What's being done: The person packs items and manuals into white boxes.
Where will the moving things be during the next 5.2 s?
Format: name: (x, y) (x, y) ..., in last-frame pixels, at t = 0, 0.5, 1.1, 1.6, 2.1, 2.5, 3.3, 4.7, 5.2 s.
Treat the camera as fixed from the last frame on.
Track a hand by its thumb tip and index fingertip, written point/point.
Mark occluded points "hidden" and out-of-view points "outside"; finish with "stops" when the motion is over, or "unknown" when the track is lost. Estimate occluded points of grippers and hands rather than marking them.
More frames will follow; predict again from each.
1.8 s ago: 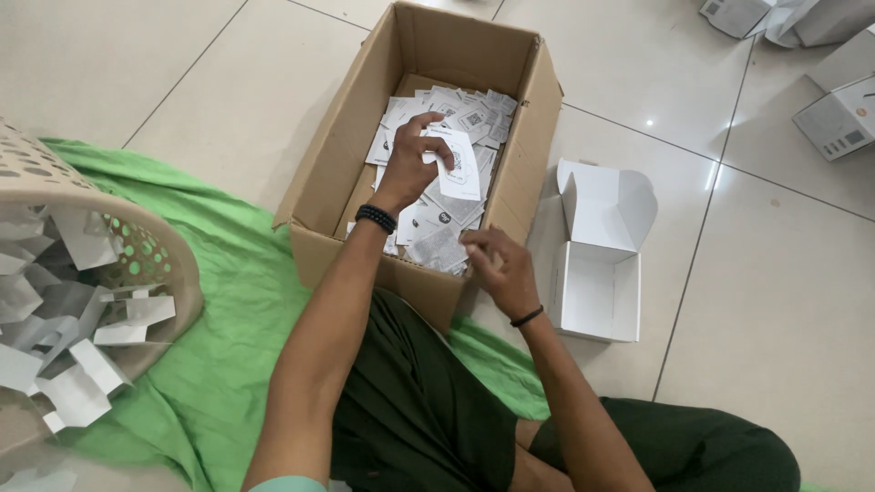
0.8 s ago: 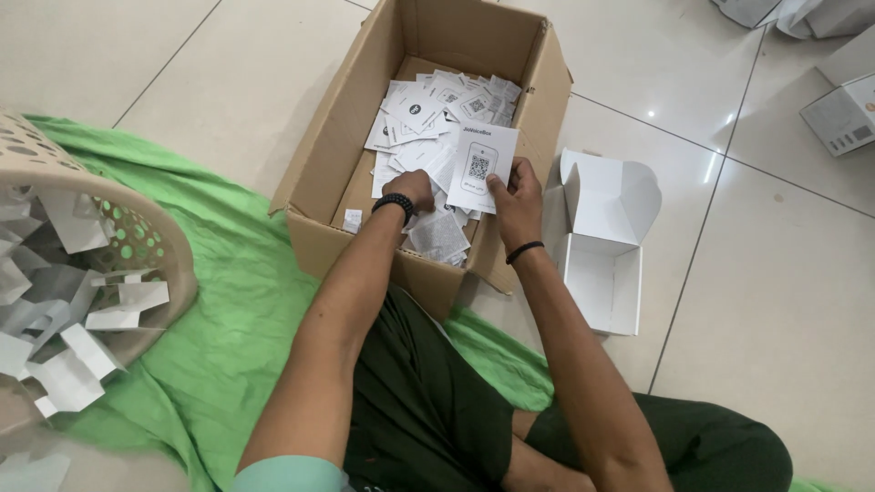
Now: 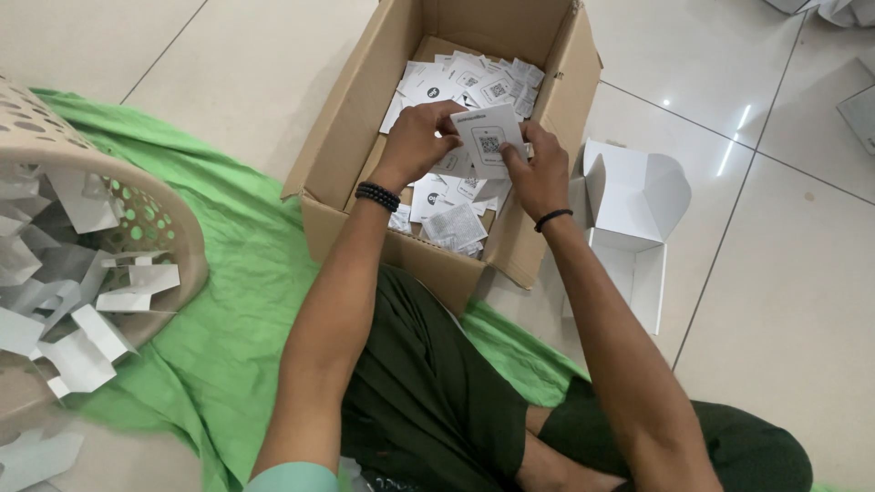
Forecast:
bunch of white paper manuals with QR code: (488, 141) (507, 131) (500, 110) (468, 134) (464, 138) (465, 138) (471, 133) (614, 289) (603, 304)
left hand: (460, 141)/(468, 120) (450, 152)/(462, 115) (464, 112)/(472, 100) (387, 147)/(385, 145) (394, 141)/(396, 141) (403, 152)/(410, 142) (377, 133)/(379, 130) (602, 301)/(613, 271) (595, 297)/(604, 261)
right hand: (505, 146)/(511, 135) (510, 145)/(519, 121) (496, 125)/(507, 99) (478, 140)/(492, 125) (475, 143)/(487, 131) (476, 143)/(484, 129) (481, 141)/(493, 123) (642, 289)/(665, 259) (640, 290)/(679, 265)

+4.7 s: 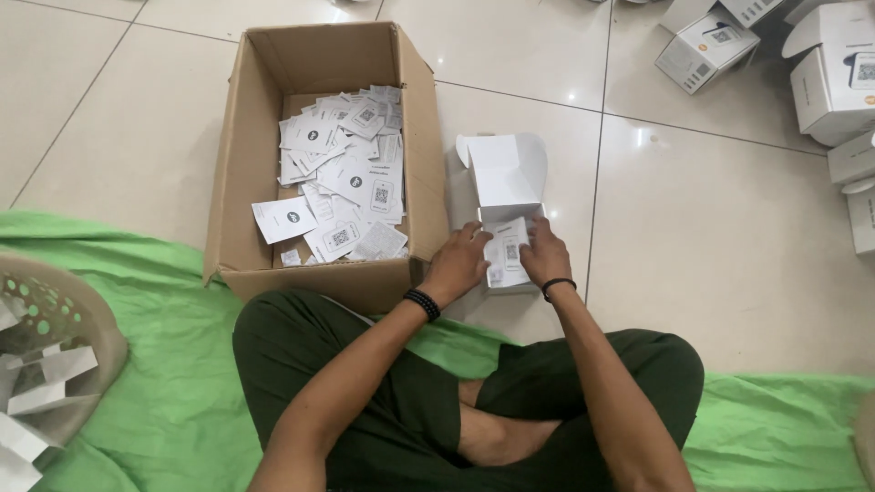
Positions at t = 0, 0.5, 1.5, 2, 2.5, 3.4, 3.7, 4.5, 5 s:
white product box with hinged lid: (507, 212) (500, 218) (506, 235) (506, 235) (506, 235) (519, 216) (519, 224) (521, 222) (512, 217)
bunch of white paper manuals with QR code: (507, 254) (501, 278) stops
small folded white cardboard insert: hidden hidden (23, 362) (14, 341) (298, 228) (539, 234) (542, 254) (532, 253) (513, 248)
left hand: (489, 264)/(490, 236) (477, 261)/(474, 228) (6, 404)/outside (12, 347)/outside (295, 245)/(282, 215) (523, 243)/(525, 207) (523, 239)/(537, 219) (512, 228)/(520, 227) (770, 329)/(790, 316)
right hand: (524, 246)/(536, 216) (519, 246)/(542, 217) (101, 413)/(66, 383) (61, 359)/(33, 321) (410, 201)/(404, 191) (540, 262)/(577, 228) (545, 286)/(570, 245) (548, 290)/(567, 250) (769, 334)/(812, 315)

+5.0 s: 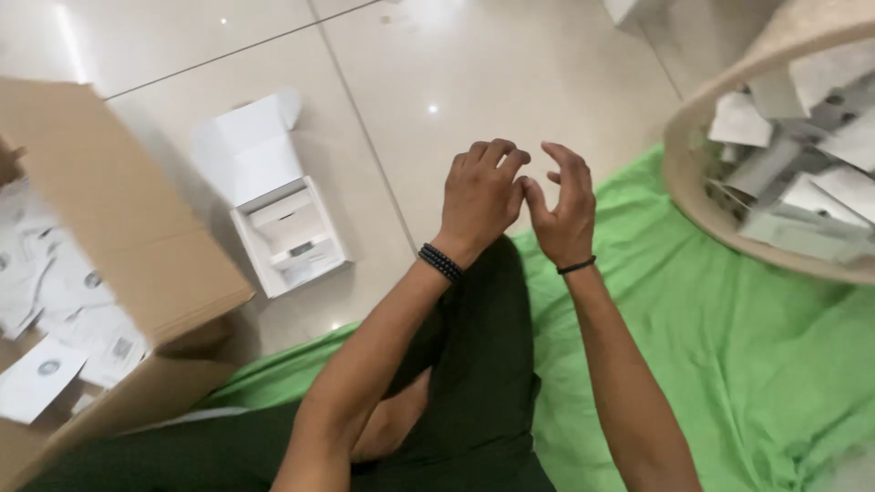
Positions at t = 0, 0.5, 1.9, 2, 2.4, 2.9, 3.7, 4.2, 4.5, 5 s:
white product box with hinged lid: (271, 205) (271, 205) (271, 205) (271, 205) (271, 205) (271, 205) (271, 205) (252, 204) (266, 234) (272, 254)
white cardboard tray insert: (807, 230) (809, 229) (334, 237) (285, 244) (246, 253) (259, 260) (256, 252) (256, 252) (256, 252) hidden
left hand: (520, 180)/(526, 159) (608, 247)/(607, 233) (339, 256)/(301, 184) (304, 263)/(265, 200) (274, 276)/(235, 218) (279, 285)/(243, 229) (238, 215)/(193, 207) (140, 193)/(178, 181) (145, 239)/(198, 211) (172, 244)/(224, 227)
right hand: (526, 183)/(544, 145) (722, 220)/(733, 203) (398, 177)/(382, 160) (345, 183)/(334, 165) (309, 202)/(293, 191) (319, 233)/(293, 217) (295, 210)/(312, 171) (278, 126)/(275, 129) (315, 158)/(289, 158) (301, 193)/(285, 194)

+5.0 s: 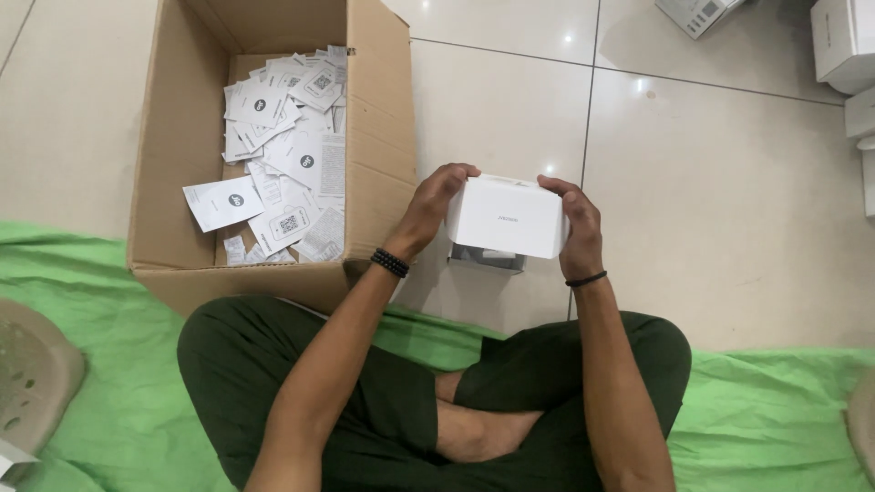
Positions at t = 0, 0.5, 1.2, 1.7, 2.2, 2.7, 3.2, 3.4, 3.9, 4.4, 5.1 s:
white product box with hinged lid: (503, 221) (492, 224) (556, 206) (470, 5) outside stops
white product box with hinged lid: (697, 14) (697, 14) (697, 14) (697, 14) (697, 14) (697, 14) (697, 14) (697, 14) (697, 14) (697, 14) (703, 54)
left hand: (458, 171)/(477, 177) (476, 214)/(450, 176) (452, 171)/(442, 128) (412, 165)/(394, 117) (415, 155)/(396, 118) (494, 205)/(483, 167) (599, 189)/(596, 153) (614, 173)/(608, 141) (597, 143)/(585, 116) (597, 184)/(590, 151) (574, 175)/(562, 146)
right hand: (576, 190)/(546, 181) (513, 225)/(546, 188) (566, 222)/(611, 216) (498, 41)/(498, 46) (448, 97)/(455, 102) (649, 193)/(663, 188) (654, 135)/(675, 115) (657, 82)/(694, 48) (620, 117)/(638, 96) (655, 86)/(691, 46) (620, 155)/(643, 126)

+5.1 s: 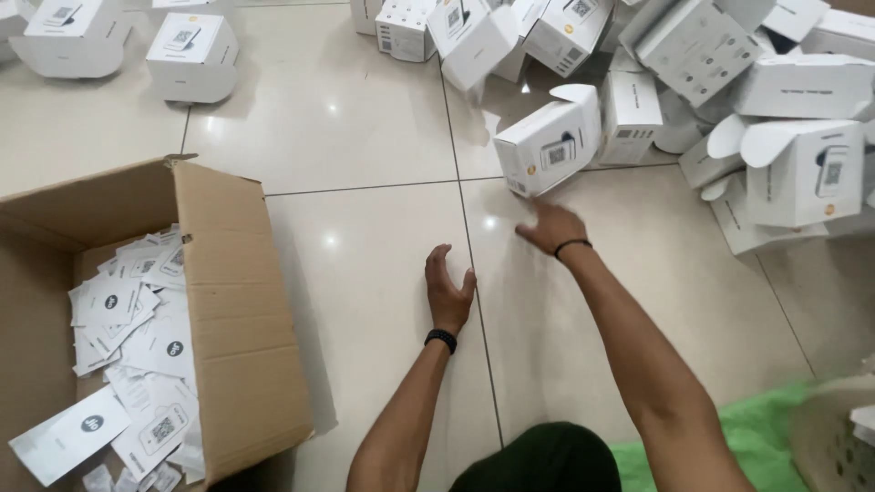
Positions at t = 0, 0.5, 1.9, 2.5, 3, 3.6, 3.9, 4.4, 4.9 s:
white product box with hinged lid: (550, 141) (621, 237) (391, 368) (432, 328) (411, 319) (402, 306) stops
bunch of white paper manuals with QR code: hidden hidden (210, 334) (210, 334) (210, 334) (210, 334) (220, 322) (169, 348) (338, 387)
left hand: (472, 274)/(452, 248) (471, 313)/(454, 287) (369, 363)/(326, 329) (389, 388)/(366, 347) (381, 392)/(346, 351) (216, 325)/(189, 311) (257, 348)/(194, 298) (180, 311)/(181, 317) (297, 361)/(292, 324)
right hand: (516, 237)/(529, 204) (585, 259)/(605, 236) (454, 356)/(453, 327) (454, 293)/(498, 244) (440, 337)/(465, 293) (347, 416)/(333, 390) (346, 409)/(333, 386) (359, 386)/(356, 361) (364, 375)/(370, 349)

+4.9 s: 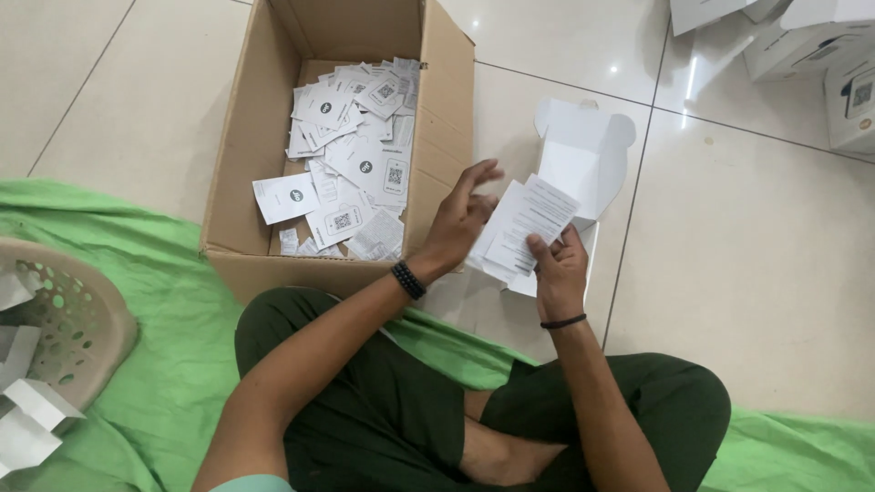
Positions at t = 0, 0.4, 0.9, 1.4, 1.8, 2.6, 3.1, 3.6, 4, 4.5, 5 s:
bunch of white paper manuals with QR code: (526, 228) (542, 217) (522, 221) (481, 190) (353, 152) (330, 159) (349, 143) (460, 179) (486, 196) (542, 195) (552, 246)
small white sachet: hidden hidden hidden hidden hidden hidden (309, 152) (350, 160) (361, 155) (517, 214) hidden
left hand: (492, 198)/(495, 166) (490, 203)/(497, 206) (507, 224)/(511, 211) (440, 161)/(448, 161) (307, 191)/(299, 156) (298, 218)/(299, 211) (312, 159)/(304, 147) (348, 151)/(343, 153) (357, 147)/(361, 144) (524, 210)/(521, 206) (518, 238)/(516, 226)
right hand: (531, 235)/(538, 219) (582, 233)/(582, 230) (544, 251)/(528, 237) (474, 201)/(478, 187) (357, 166)/(365, 159) (345, 171)/(352, 158) (358, 159)/(374, 138) (466, 185)/(475, 165) (487, 200)/(491, 186) (537, 206)/(533, 193) (551, 250)/(578, 224)

